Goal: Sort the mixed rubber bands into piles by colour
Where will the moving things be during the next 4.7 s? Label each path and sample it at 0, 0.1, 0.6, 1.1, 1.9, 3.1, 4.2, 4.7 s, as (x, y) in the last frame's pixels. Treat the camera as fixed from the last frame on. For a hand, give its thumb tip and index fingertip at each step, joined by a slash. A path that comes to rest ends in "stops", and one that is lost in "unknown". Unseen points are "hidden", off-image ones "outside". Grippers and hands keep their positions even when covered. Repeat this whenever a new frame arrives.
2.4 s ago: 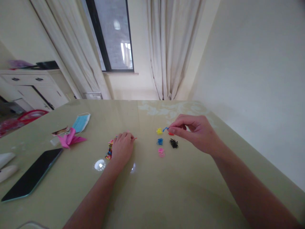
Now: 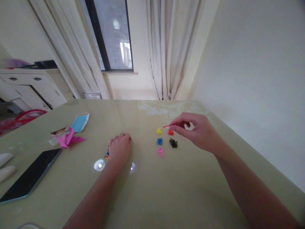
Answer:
red rubber band: (166, 126) (167, 126) (172, 130) hidden hidden hidden hidden hidden
yellow rubber band: hidden hidden hidden (151, 138) (159, 145) (162, 129) hidden hidden
pink rubber band: hidden hidden hidden hidden hidden hidden (159, 143) (172, 144)
left hand: (129, 140)/(130, 141) (130, 139)/(131, 140) (135, 136)/(136, 137) (151, 140)/(150, 138) (153, 141)/(153, 142) (132, 138)/(137, 137) (155, 140)/(156, 140) (128, 139)/(129, 140)
right hand: (171, 126)/(170, 127) (171, 125)/(170, 127) (174, 130)/(174, 132) (159, 144)/(159, 139) (162, 145)/(161, 144) (163, 125)/(162, 129) (162, 143)/(161, 143) (176, 145)/(173, 145)

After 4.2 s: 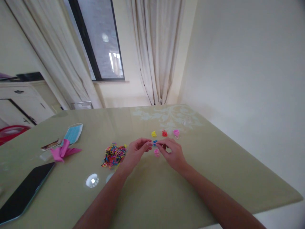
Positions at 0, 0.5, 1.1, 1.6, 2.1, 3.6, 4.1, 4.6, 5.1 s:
pink rubber band: (154, 144) (165, 143) (158, 150) hidden hidden hidden hidden hidden hidden
yellow rubber band: hidden hidden hidden (152, 146) (160, 143) hidden hidden hidden hidden
black rubber band: hidden hidden hidden hidden hidden (135, 140) (152, 146) (154, 144) (167, 136)
left hand: (151, 143)/(152, 142) (125, 145)/(125, 147) (129, 141)/(130, 142) (153, 145)/(151, 145) (140, 144)/(139, 141) (136, 136)/(136, 137) (152, 144)/(152, 145) (151, 144)/(151, 143) (132, 145)/(134, 144)
right hand: (157, 145)/(156, 145) (169, 144)/(167, 144) (159, 148)/(158, 149) (157, 151)/(156, 144) (165, 144)/(165, 146) (160, 139)/(158, 139) (154, 147)/(153, 145) (157, 143)/(156, 144) (170, 137)/(169, 138)

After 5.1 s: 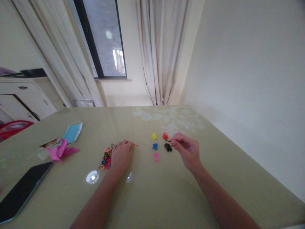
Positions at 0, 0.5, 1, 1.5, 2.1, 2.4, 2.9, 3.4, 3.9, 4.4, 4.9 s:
red rubber band: (136, 145) (135, 143) (135, 142) (154, 151) (169, 142) (171, 138) (166, 132) hidden hidden hidden hidden
yellow rubber band: hidden hidden hidden hidden hidden hidden hidden hidden (152, 149) (160, 144) (166, 142)
left hand: (132, 146)/(133, 145) (133, 144)/(134, 145) (133, 142)/(134, 144) (153, 151)/(155, 153) (131, 148)/(131, 150) (130, 147)/(131, 149) (134, 144)/(135, 145) (136, 145)/(137, 145) (149, 150)/(151, 152) (141, 145)/(144, 142) (128, 147)/(130, 149)
right hand: (171, 141)/(170, 143) (169, 143)/(168, 145) (169, 141)/(167, 141) (155, 151)/(154, 152) (172, 142)/(173, 143) (174, 138)/(173, 139) (167, 131)/(168, 132) (171, 132)/(170, 134) (155, 149)/(154, 148) (163, 143)/(161, 144) (168, 142)/(167, 142)

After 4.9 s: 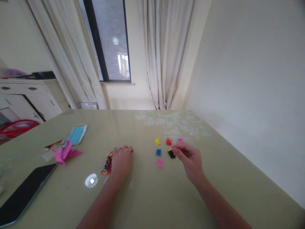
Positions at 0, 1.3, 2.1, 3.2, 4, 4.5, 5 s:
pink rubber band: hidden hidden hidden (158, 152) (159, 160) hidden hidden
left hand: (131, 151)/(132, 153) (138, 148)/(140, 147) (144, 158)/(154, 150) (147, 153)/(149, 148) (141, 150)/(143, 151) (150, 154)/(150, 151) (154, 158)/(154, 155)
right hand: (173, 148)/(171, 149) (162, 152)/(159, 152) (162, 149)/(159, 149) (161, 151)/(160, 153) (160, 159)/(160, 161) (158, 159)/(157, 155) (156, 159)/(156, 160)

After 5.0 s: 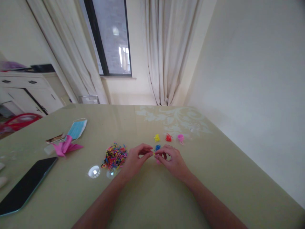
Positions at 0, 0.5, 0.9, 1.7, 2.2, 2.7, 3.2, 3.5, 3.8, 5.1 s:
yellow rubber band: (154, 153) (167, 146) (167, 143) hidden hidden hidden hidden hidden hidden hidden
yellow rubber band: hidden hidden hidden hidden (153, 136) (159, 135) (157, 137) hidden hidden hidden
yellow rubber band: hidden hidden hidden hidden hidden hidden hidden (143, 143) (144, 144) (155, 130)
left hand: (153, 153)/(153, 150) (133, 147)/(131, 147) (131, 145)/(131, 147) (145, 143)/(146, 142) (138, 145)/(138, 142) (132, 146)/(135, 147) (136, 142)/(137, 142) (143, 143)/(142, 141) (144, 144)/(144, 141) (127, 141)/(131, 140)
right hand: (155, 155)/(155, 155) (170, 147)/(168, 147) (170, 145)/(169, 146) (155, 137)/(155, 137) (155, 135)/(154, 136) (163, 134)/(162, 136) (158, 137)/(157, 138) (156, 137)/(155, 136) (145, 144)/(144, 145) (157, 130)/(156, 130)

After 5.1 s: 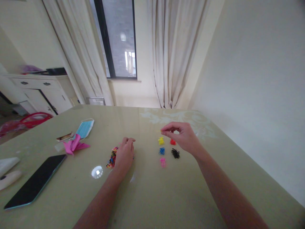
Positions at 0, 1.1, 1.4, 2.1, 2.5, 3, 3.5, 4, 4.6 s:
blue rubber band: hidden (147, 145) (153, 136) (157, 136) (161, 147) (162, 149) hidden hidden hidden
yellow rubber band: hidden hidden hidden hidden hidden hidden hidden (150, 146) (157, 139)
left hand: (131, 143)/(135, 141) (148, 146)/(147, 144) (139, 143)/(139, 140) (131, 146)/(134, 146) (131, 146)/(136, 144) (132, 147)/(135, 147) (139, 144)/(142, 143) (150, 148)/(149, 143) (133, 146)/(132, 143)
right hand: (162, 132)/(161, 132) (148, 146)/(147, 146) (155, 136)/(155, 135) (161, 136)/(160, 136) (163, 146)/(161, 147) (164, 148)/(162, 149) (162, 145)/(160, 146) (152, 147)/(151, 149) (162, 139)/(162, 140)

